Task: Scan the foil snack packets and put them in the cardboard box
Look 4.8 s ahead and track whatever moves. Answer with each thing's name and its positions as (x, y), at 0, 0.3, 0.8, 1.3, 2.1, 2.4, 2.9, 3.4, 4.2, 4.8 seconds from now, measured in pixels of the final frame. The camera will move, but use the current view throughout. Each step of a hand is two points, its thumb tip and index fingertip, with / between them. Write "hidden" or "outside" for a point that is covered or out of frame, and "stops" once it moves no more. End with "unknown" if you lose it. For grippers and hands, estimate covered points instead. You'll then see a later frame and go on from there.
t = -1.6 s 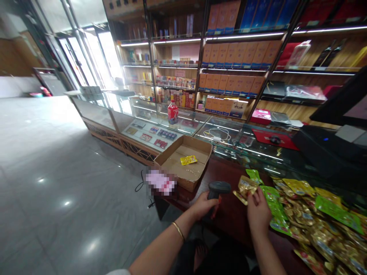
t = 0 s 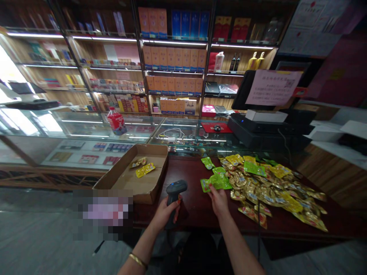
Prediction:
black barcode scanner: (175, 191) (187, 200) (188, 200) (178, 195) (178, 195) (179, 196) (175, 197) (176, 196) stops
green foil snack packet: (213, 183) (214, 177) (214, 177) (198, 169) (141, 181) stops
green foil snack packet: (225, 184) (225, 184) (225, 184) (225, 184) (213, 184) (207, 184) (206, 184) (205, 184) (144, 169) (144, 169)
green foil snack packet: (220, 173) (220, 173) (220, 173) (220, 173) (220, 173) (220, 173) (220, 173) (220, 173) (220, 173) (212, 187)
left hand: (181, 200)/(180, 201) (189, 212)/(186, 213) (191, 214)/(188, 214) (183, 204)/(181, 205) (184, 204)/(182, 205) (185, 206)/(181, 208) (180, 207)/(179, 209) (181, 206)/(180, 206) (179, 201)/(178, 202) (180, 202)/(179, 203)
right hand: (211, 185)/(212, 182) (210, 183)/(212, 181) (211, 183)/(211, 180) (195, 172)/(195, 172) (211, 188)/(215, 183) (210, 188)/(213, 179) (208, 189)/(209, 185) (206, 187)/(208, 183) (210, 177)/(214, 172) (208, 187)/(215, 176)

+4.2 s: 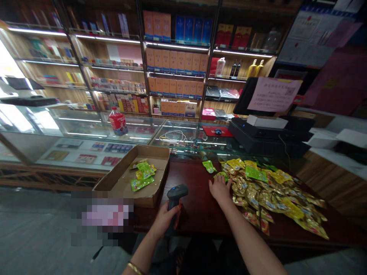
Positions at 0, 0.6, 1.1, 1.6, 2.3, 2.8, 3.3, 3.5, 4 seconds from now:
green foil snack packet: (222, 176) (214, 190) (235, 187) (207, 194) (203, 193) (202, 192) (191, 175) (161, 177) (152, 187)
left hand: (182, 205)/(180, 206) (183, 206)/(182, 206) (184, 210)/(182, 208) (183, 211)/(182, 208) (184, 210)/(183, 208) (184, 215)/(182, 214) (181, 203)/(179, 203) stops
right hand: (212, 181)/(216, 175) (210, 191)/(217, 180) (229, 191)/(230, 179) (206, 192)/(214, 182) (200, 193)/(207, 184) (199, 193)/(203, 188) (189, 173)/(192, 167) (175, 168)/(179, 160) (212, 189)/(214, 181)

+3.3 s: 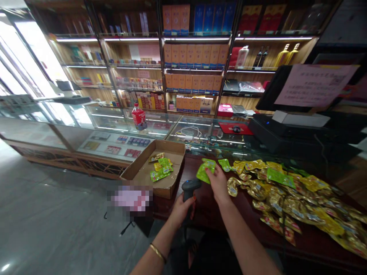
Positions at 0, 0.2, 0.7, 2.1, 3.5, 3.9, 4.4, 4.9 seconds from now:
black barcode scanner: (190, 189) (190, 189) (190, 189) (195, 193) (199, 198) (199, 196) (197, 195) (192, 192)
green foil snack packet: (206, 170) (177, 170) (169, 180) stops
gold foil snack packet: (233, 186) (233, 186) (231, 184) (227, 182) (217, 183) (216, 183) (214, 182) (180, 162)
left hand: (196, 196)/(193, 196) (196, 196)/(193, 196) (196, 196)/(194, 196) (200, 205)/(199, 203) (204, 209)/(201, 210) (204, 208)/(201, 207) (203, 207)/(200, 207) (198, 200)/(196, 199)
right hand: (205, 168)/(208, 163) (191, 162)/(194, 155) (228, 187)/(230, 179) (227, 191)/(226, 181) (220, 192)/(221, 181) (219, 193)/(219, 181) (219, 192)/(220, 181) (193, 166)/(193, 158)

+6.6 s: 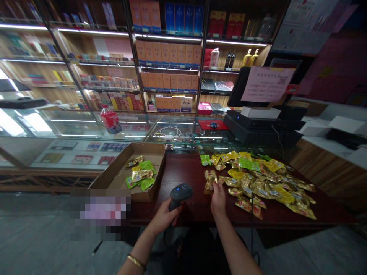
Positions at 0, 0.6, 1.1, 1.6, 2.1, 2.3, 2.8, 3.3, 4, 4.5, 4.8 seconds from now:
gold foil snack packet: hidden (207, 178) (192, 169) (128, 182) stops
gold foil snack packet: hidden (224, 181) (224, 181) (218, 172) (209, 176) (205, 182) stops

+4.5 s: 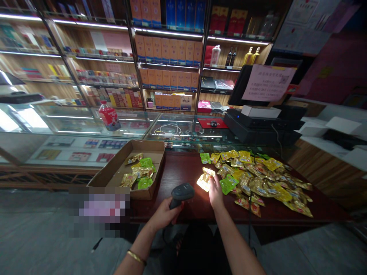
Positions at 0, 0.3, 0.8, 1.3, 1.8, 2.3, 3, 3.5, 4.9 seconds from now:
right hand: (210, 175)/(208, 171) (210, 175)/(208, 171) (210, 176)/(208, 171) (210, 176)/(207, 171) (209, 176)/(207, 171) (209, 176)/(207, 172) (209, 176)/(207, 171) (209, 178)/(213, 172) (201, 179)/(205, 175)

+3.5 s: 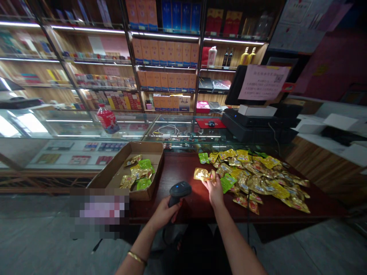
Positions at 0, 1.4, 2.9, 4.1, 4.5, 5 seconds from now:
black barcode scanner: (179, 192) (174, 190) (168, 190) (179, 185) (179, 185) (183, 183)
gold foil snack packet: (201, 174) (199, 174) (157, 154) (153, 158) stops
long green foil snack packet: (228, 183) (228, 183) (228, 183) (205, 178) (204, 178) (201, 180)
left hand: (184, 201)/(181, 204) (181, 199)/(178, 202) (177, 195)/(175, 197) (186, 195)/(184, 196) (186, 196)/(184, 198) (189, 192)/(187, 193)
right hand: (207, 177)/(211, 171) (199, 179)/(203, 175) (162, 159)/(165, 152) (207, 186)/(205, 179) stops

